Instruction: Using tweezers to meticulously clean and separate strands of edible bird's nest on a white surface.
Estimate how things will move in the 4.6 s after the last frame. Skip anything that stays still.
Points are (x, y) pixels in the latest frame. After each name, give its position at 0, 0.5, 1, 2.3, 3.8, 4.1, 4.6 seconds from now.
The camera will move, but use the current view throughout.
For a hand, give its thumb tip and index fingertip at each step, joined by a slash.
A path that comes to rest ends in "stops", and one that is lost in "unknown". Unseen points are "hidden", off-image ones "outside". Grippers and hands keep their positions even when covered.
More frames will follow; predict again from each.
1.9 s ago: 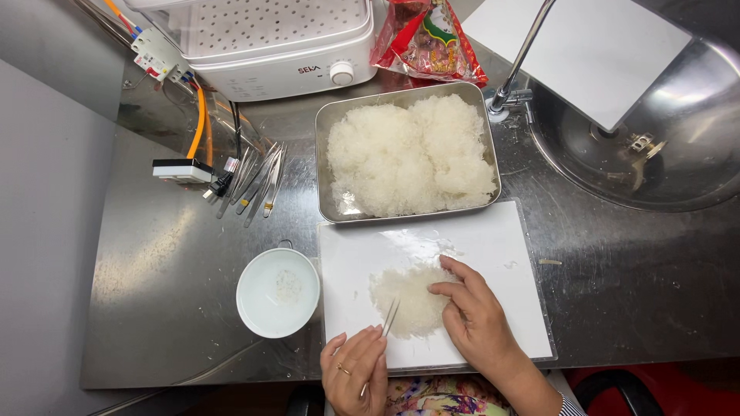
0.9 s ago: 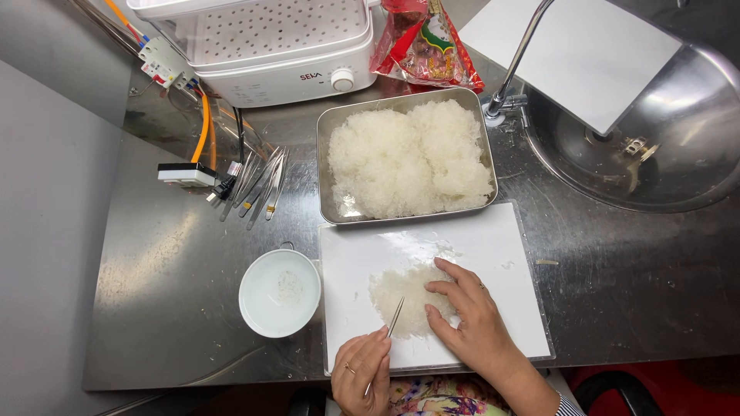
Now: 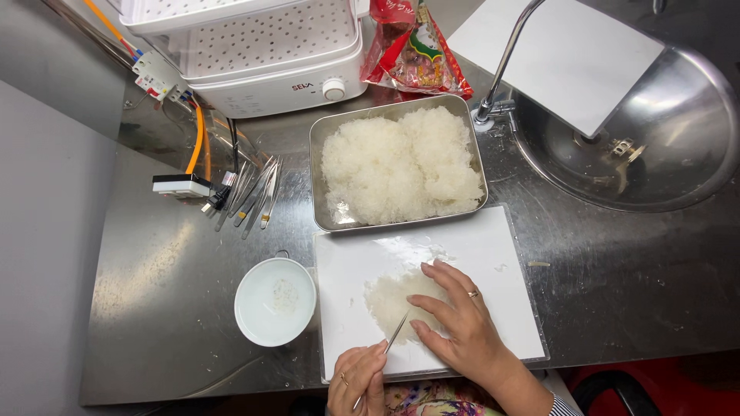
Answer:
metal tweezers: (386, 349) (385, 348) (268, 350) (386, 341) (388, 332) (386, 333) (384, 339)
left hand: (376, 370)/(384, 356) (371, 376)/(377, 359) (278, 382)/(273, 360) (379, 361)/(387, 350) (382, 350)/(389, 339) (381, 352)/(388, 342) (374, 363)/(382, 351)
right hand: (412, 319)/(411, 300) (424, 310)/(426, 314) (443, 304)/(433, 302) (421, 318)/(410, 300) stops

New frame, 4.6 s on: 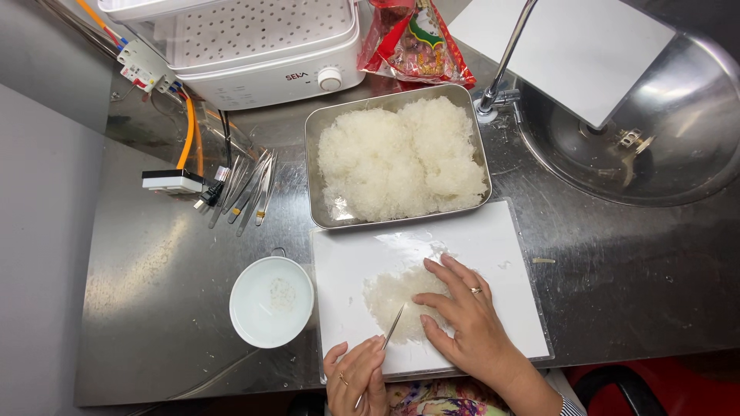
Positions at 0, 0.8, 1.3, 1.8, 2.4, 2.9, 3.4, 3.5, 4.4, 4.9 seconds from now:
metal tweezers: (385, 342) (389, 336) (390, 335) (387, 338) (390, 336) (388, 339) (393, 349) (395, 347) (306, 356) (389, 355)
left hand: (375, 367)/(384, 354) (381, 356)/(389, 345) (384, 353)/(391, 343) (380, 358)/(388, 346) (386, 355)/(393, 345) (381, 357)/(388, 347) (379, 366)/(391, 355) (380, 365)/(391, 355) (301, 387)/(306, 373) (374, 382)/(381, 364)
right hand: (423, 317)/(415, 301) (423, 315)/(417, 298) (423, 316)/(417, 299) (423, 316)/(417, 299) (423, 316)/(417, 299) (423, 316)/(417, 298) (420, 319)/(419, 307) (423, 314)/(423, 312) (429, 313)/(430, 315) (435, 312)/(431, 315)

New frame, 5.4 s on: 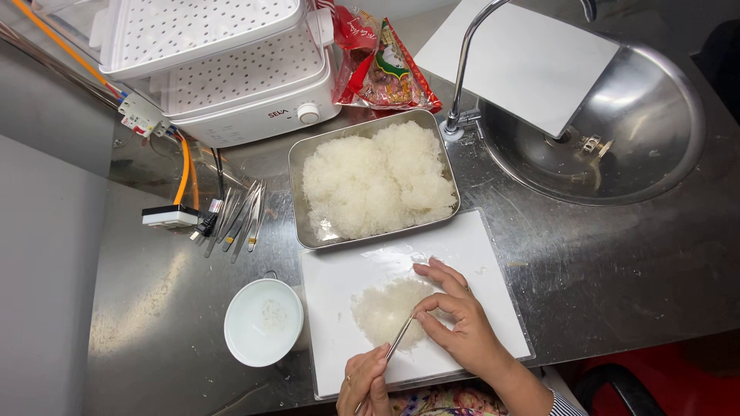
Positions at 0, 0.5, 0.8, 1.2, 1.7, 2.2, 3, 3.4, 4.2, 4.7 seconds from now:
metal tweezers: (390, 351) (393, 349) (388, 349) (352, 361) (264, 391) (345, 366) (361, 355) (360, 356) (376, 357) (379, 357)
left hand: (378, 375)/(386, 360) (378, 374)/(387, 360) (369, 373)/(381, 360) (331, 386)/(344, 368) (264, 413)/(265, 401) (341, 387)/(346, 372) (358, 380)/(362, 365) (357, 381)/(360, 365) (361, 377)/(371, 365) (365, 377)/(374, 363)

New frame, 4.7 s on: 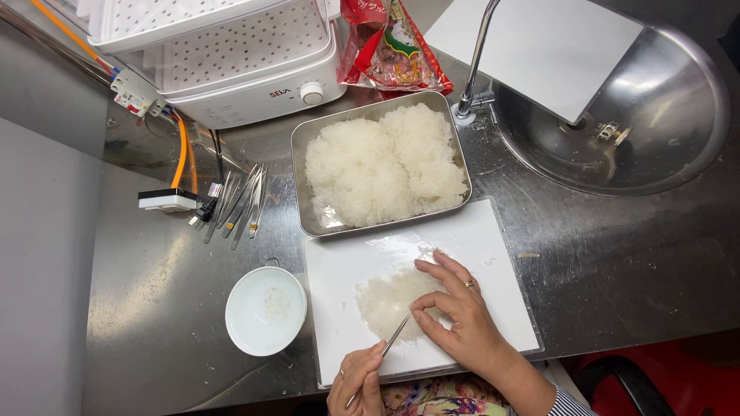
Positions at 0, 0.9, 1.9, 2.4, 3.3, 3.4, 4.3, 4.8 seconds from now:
metal tweezers: (385, 349) (386, 347) (273, 373) (366, 366) (374, 362) stops
left hand: (372, 369)/(380, 356) (367, 364)/(381, 351) (282, 405)/(287, 388) (360, 389)/(365, 373) (364, 390)/(371, 373) stops
right hand: (415, 312)/(414, 312) (410, 323)/(410, 307) (418, 310)/(421, 280) (406, 328)/(409, 284) (412, 318)/(411, 283) (412, 318)/(411, 284) (410, 323)/(403, 302) (411, 322)/(404, 300)

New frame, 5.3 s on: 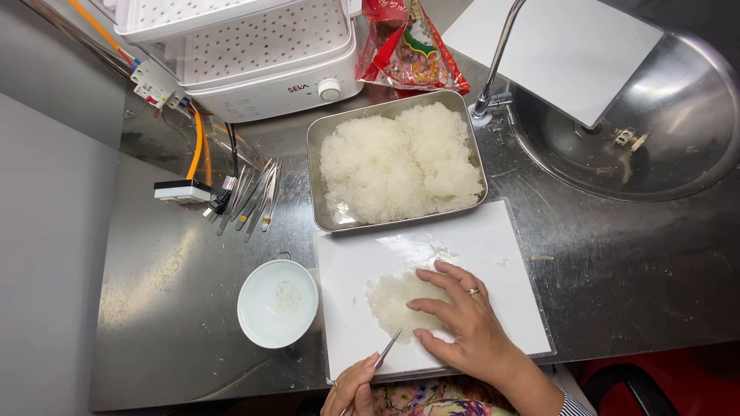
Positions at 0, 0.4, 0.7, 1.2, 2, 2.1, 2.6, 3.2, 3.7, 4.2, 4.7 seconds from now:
metal tweezers: (378, 362) (358, 361) (264, 354) (367, 359) (375, 362) (375, 361) (364, 366) (378, 370) (317, 369) (325, 370) (391, 343)
left hand: (363, 378)/(375, 367) (343, 386)/(353, 368) (267, 383)/(265, 368) (360, 386)/(366, 370) (370, 385)/(374, 369) (370, 385)/(374, 370) (354, 383)/(364, 368) (366, 383)/(378, 371) (315, 398)/(315, 376) (315, 401)/(319, 381) (389, 367)/(393, 352)
right hand: (415, 329)/(411, 308) (420, 320)/(421, 321) (409, 342)/(399, 329) (423, 309)/(416, 300) (422, 311)/(414, 302) (422, 311)/(414, 302) (413, 325)/(407, 308) (413, 332)/(413, 332) (425, 315)/(429, 318) (416, 323)/(416, 289) (416, 315)/(412, 287)

